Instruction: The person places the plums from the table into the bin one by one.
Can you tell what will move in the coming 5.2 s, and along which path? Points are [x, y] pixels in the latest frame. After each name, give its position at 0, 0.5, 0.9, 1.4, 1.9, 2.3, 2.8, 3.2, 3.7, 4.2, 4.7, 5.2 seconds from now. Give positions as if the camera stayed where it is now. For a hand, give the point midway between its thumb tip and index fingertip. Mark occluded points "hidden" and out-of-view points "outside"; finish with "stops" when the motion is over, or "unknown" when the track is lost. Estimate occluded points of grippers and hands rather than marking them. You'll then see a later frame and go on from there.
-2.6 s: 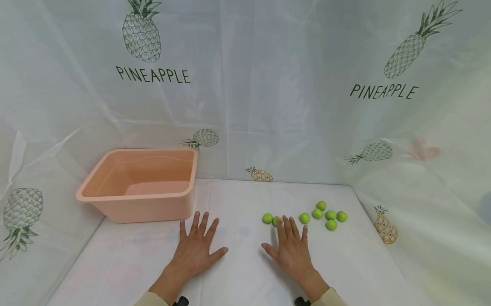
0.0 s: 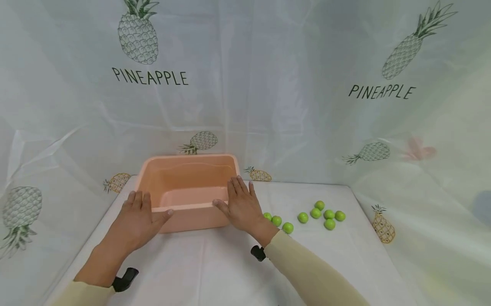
pink plastic bin: [189, 193] [195, 197] [199, 198] [206, 201] [212, 213] [212, 214] [218, 219] [217, 225] [219, 226] [219, 227] [220, 228] [221, 231]
left hand: [155, 205] [171, 223] [155, 183] [159, 191] [163, 228] [180, 199] [189, 209] [189, 212] unknown
right hand: [222, 192] [241, 182] [234, 198] [246, 186] [255, 176] [251, 190] [254, 188] [253, 192] [251, 192] [251, 191] [253, 194] [264, 192]

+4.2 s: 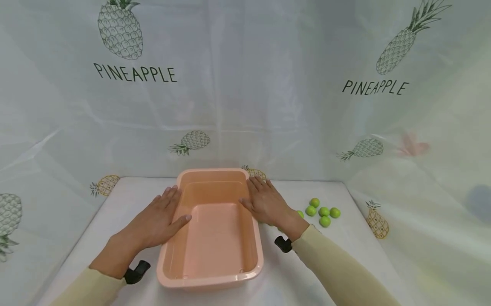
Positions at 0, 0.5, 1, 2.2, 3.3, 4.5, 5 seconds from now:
green plum: [261, 219] [261, 219] [261, 219] [262, 217] [266, 204] [216, 208] [209, 217]
right hand: [245, 191] [246, 194] [257, 192] [263, 220] [272, 206] [221, 211] [213, 220]

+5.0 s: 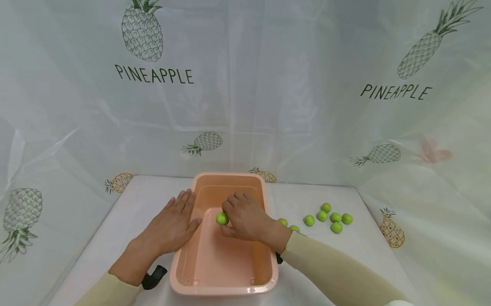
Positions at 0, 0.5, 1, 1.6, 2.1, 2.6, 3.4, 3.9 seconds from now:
green plum: [222, 218] [222, 217] [219, 225] [208, 211] stops
green plum: [282, 223] [282, 223] [282, 223] [282, 223] [282, 223] [281, 223] [286, 208] [282, 199]
right hand: [226, 221] [225, 219] [225, 219] [269, 199] [291, 220] [288, 227] [292, 213] [289, 203]

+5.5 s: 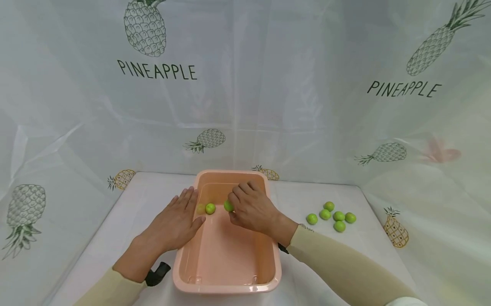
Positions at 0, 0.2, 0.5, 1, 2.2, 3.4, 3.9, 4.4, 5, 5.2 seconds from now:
green plum: [296, 231] [296, 231] [296, 231] [296, 231] [296, 231] [297, 223] [297, 218] [292, 202] [259, 189] [243, 196]
right hand: [234, 207] [234, 207] [235, 207] [235, 207] [301, 217] [305, 227] [305, 222] [301, 206] [266, 192] [249, 200]

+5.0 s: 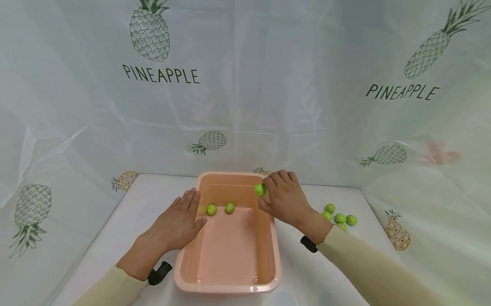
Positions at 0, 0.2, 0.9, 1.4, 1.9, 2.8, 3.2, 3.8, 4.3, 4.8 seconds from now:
green plum: [260, 190] [244, 197] [227, 212] [227, 212] [230, 215] [235, 220] stops
right hand: [266, 193] [250, 201] [232, 215] [232, 214] [233, 213] [251, 201] [289, 189] [319, 213] [322, 223] [320, 224]

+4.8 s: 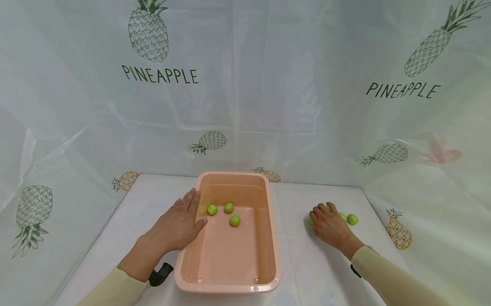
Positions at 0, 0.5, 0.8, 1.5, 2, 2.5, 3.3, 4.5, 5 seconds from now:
green plum: [312, 220] [313, 216] [314, 213] [299, 201] [273, 183] [240, 197] [224, 215] [213, 243] [213, 243]
right hand: [320, 223] [322, 219] [323, 216] [306, 204] [280, 187] [244, 199] [228, 218] [231, 214] [251, 199]

